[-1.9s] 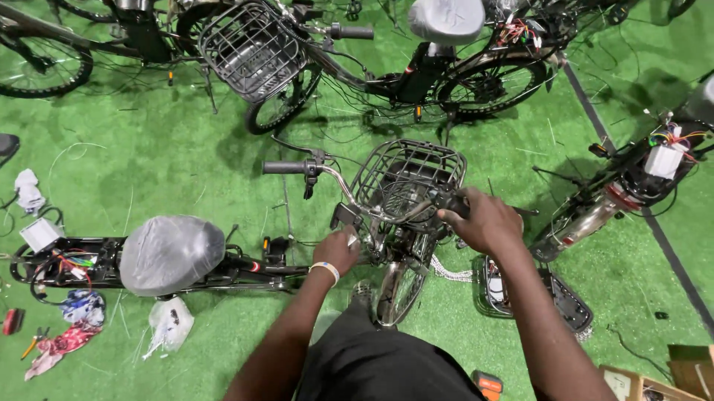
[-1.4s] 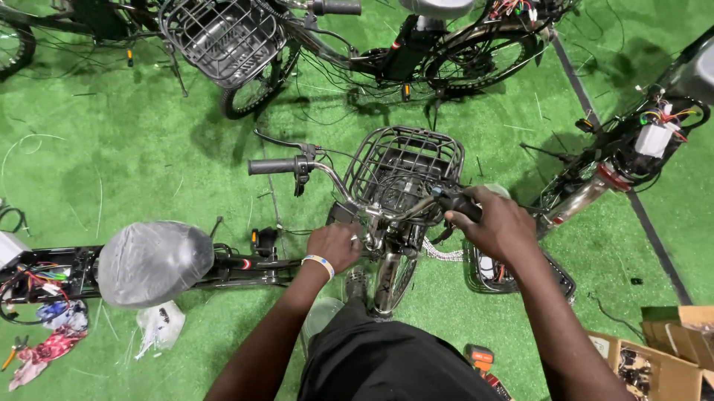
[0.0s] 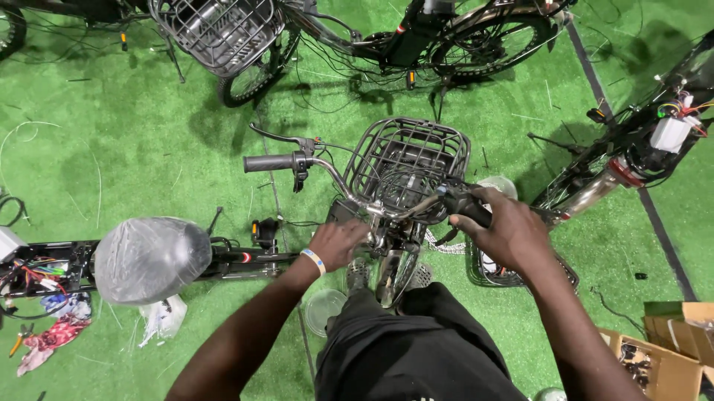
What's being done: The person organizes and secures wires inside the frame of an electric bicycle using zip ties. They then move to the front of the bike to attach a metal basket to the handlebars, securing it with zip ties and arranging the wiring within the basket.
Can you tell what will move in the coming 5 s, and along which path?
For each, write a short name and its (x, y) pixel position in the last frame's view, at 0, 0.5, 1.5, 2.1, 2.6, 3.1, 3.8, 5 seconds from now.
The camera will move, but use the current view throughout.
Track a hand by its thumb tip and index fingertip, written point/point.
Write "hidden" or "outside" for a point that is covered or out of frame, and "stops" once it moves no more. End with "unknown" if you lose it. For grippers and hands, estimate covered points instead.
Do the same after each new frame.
black electric bicycle with front basket and plastic-covered seat: (377, 223) (381, 223) (370, 225) (370, 221) (369, 214) (371, 220) (392, 222) (428, 272)
silver folding hex key tool: (369, 236) (365, 239) (377, 256) (377, 248) (393, 249) (344, 242) (349, 243) outside
left hand: (355, 244)/(364, 234) (366, 238)/(356, 236) (372, 239)/(373, 235) (368, 255)/(368, 239) (391, 259)/(386, 252) (320, 223)/(328, 235) (363, 228)/(361, 229) (460, 362)/(442, 362)
right hand: (456, 226)/(472, 199) (466, 222)/(478, 206) (459, 229)/(471, 207) (458, 220)/(471, 199) (453, 220)/(468, 196) (458, 222)/(472, 202) (470, 261)/(478, 240) (491, 282)/(487, 264)

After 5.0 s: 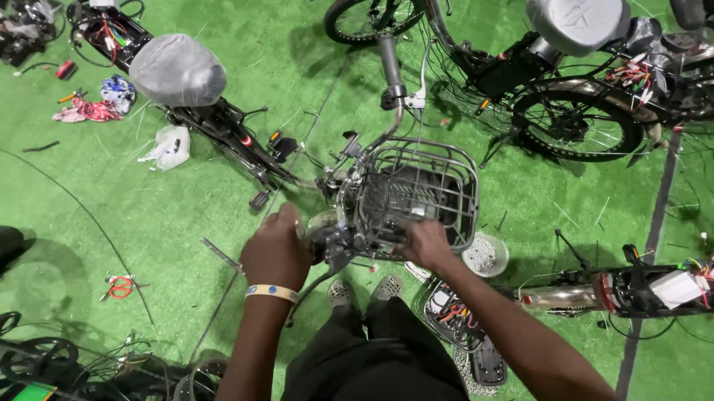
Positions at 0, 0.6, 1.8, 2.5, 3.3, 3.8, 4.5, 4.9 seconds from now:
black electric bicycle with front basket and plastic-covered seat: (348, 192) (318, 208) (304, 228) (318, 186) (311, 184) (317, 178) (317, 178) (318, 187)
silver folding hex key tool: (226, 258) (316, 288) (334, 312) hidden hidden (336, 191) (347, 178) (375, 148)
left hand: (308, 243)/(293, 227) (333, 279)/(314, 282) (341, 303)/(346, 312) (347, 264)/(348, 269) (251, 222)/(248, 217) (303, 190)/(297, 185) (343, 188)/(333, 196) (309, 193)/(316, 190)
right hand: (397, 253)/(405, 237) (340, 297)/(331, 268) (419, 215)/(416, 208) (436, 185)/(437, 176) (387, 123)/(390, 103) (358, 184)/(362, 192) (354, 161)/(351, 166) (363, 121)/(356, 135)

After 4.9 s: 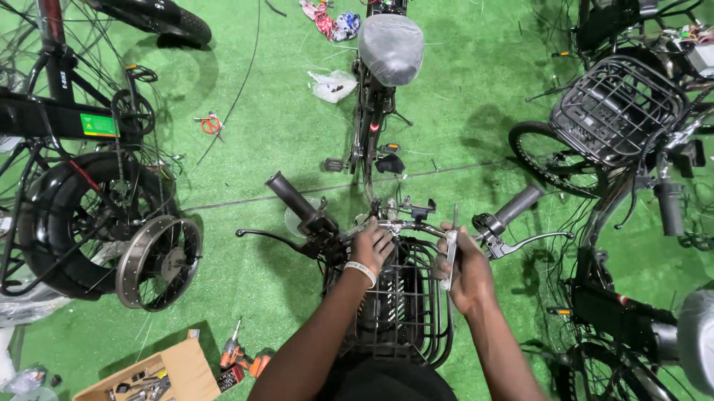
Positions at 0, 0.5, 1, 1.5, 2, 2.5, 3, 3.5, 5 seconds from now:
black electric bicycle with front basket and plastic-covered seat: (383, 222) (389, 209) (387, 209) (389, 209) (386, 208) (384, 209) (384, 209) (381, 207) (373, 199)
silver folding hex key tool: (450, 254) (447, 287) (456, 257) (456, 214) (405, 175) (396, 177) (401, 168) (399, 171) (392, 169)
left hand: (373, 219)/(379, 221) (374, 205)/(385, 205) (375, 199)/(377, 201) (376, 201)/(377, 205) (375, 199)/(376, 204) (376, 199)/(379, 205) (374, 199)/(377, 202) (368, 201)/(368, 197) (365, 196)/(364, 195)
right hand: (464, 229)/(448, 230) (455, 264)/(439, 258) (466, 238)/(451, 233) (462, 220)/(461, 212) (414, 175)/(414, 176) (407, 170)/(409, 175) (402, 176)/(410, 170) (399, 173)/(390, 168) (390, 169)/(388, 155)

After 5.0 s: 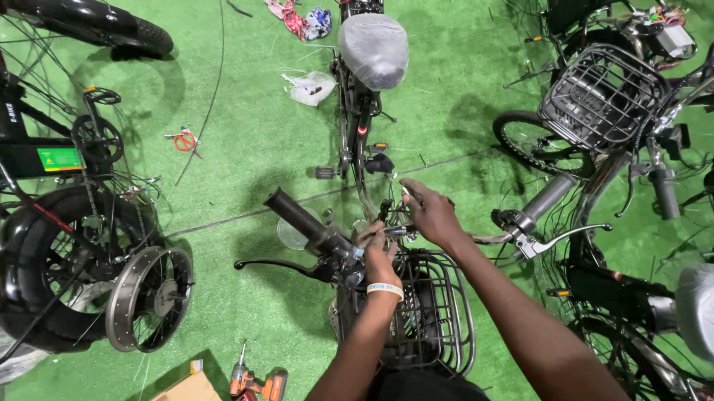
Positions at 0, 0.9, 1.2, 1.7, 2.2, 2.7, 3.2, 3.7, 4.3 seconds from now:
black electric bicycle with front basket and plastic-covered seat: (390, 231) (376, 233) (378, 230) (375, 234) (396, 235) (392, 230) (393, 230) (396, 232) (401, 230)
silver folding hex key tool: (407, 197) (380, 200) (385, 198) (397, 202) (411, 195) (408, 185) (398, 183) (396, 154) (418, 186)
left hand: (381, 228)/(379, 226) (341, 227)/(350, 224) (347, 224)/(353, 223) (358, 228)/(358, 223) (419, 244)/(417, 242) (400, 202)/(396, 193) (398, 204)/(397, 199) (394, 209)/(393, 204) (399, 230)/(392, 237)
right hand: (406, 198)/(400, 182) (379, 201)/(378, 198) (386, 197)/(384, 195) (392, 204)/(394, 198) (403, 195)/(412, 206) (409, 194)/(402, 196) (407, 190)/(406, 192) (393, 195)/(406, 181) (427, 186)/(424, 183)

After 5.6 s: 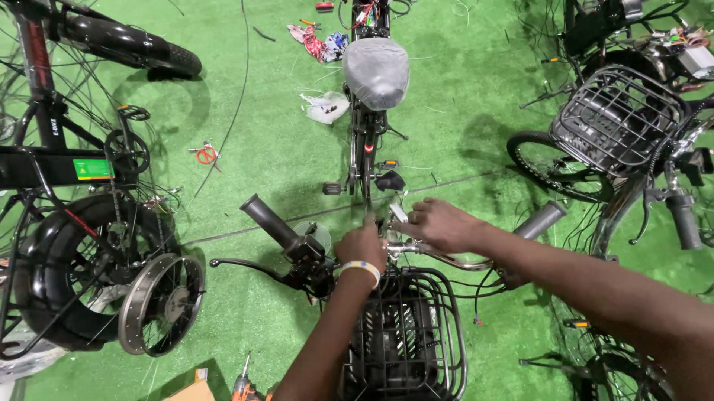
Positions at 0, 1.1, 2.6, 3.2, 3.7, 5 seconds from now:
silver folding hex key tool: (398, 213) (377, 232) (372, 234) (373, 234) (357, 204) (391, 202)
left hand: (384, 244)/(375, 228) (362, 242)/(355, 226) (264, 191)/(270, 196) (268, 191)/(275, 198) (268, 190)/(274, 198) (386, 194)/(367, 197)
right hand: (407, 249)/(405, 231) (387, 247)/(386, 229) (382, 239)/(380, 229) (382, 238)/(383, 229) (365, 210)/(374, 208) (427, 240)/(432, 240)

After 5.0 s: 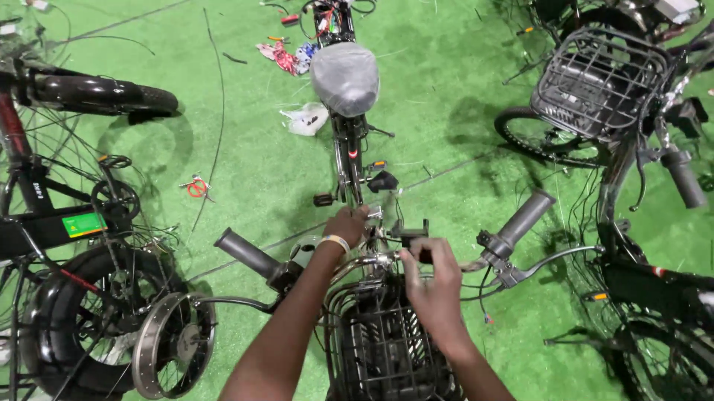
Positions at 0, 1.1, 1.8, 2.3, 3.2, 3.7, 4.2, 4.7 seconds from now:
black electric bicycle with front basket and plastic-covered seat: (377, 258) (343, 267) (342, 235) (366, 236) (372, 229) (382, 233) (400, 243) (405, 236)
silver folding hex key tool: (373, 212) (384, 210) (381, 207) (384, 207) (388, 204) (391, 215) (393, 210) (395, 203)
left hand: (365, 206)/(349, 210) (378, 220)/(373, 216) (375, 215)/(377, 201) (375, 218)/(377, 207) (371, 203)/(387, 202) (381, 215)/(397, 218) (393, 221)/(394, 215) (390, 213)/(390, 211)
right hand: (405, 253)/(411, 251) (213, 290)/(246, 261) (313, 237)/(341, 241) (361, 228)/(403, 257) (348, 235)/(376, 248) (353, 232)/(386, 255) (392, 239)/(415, 256) (388, 241)/(415, 253)

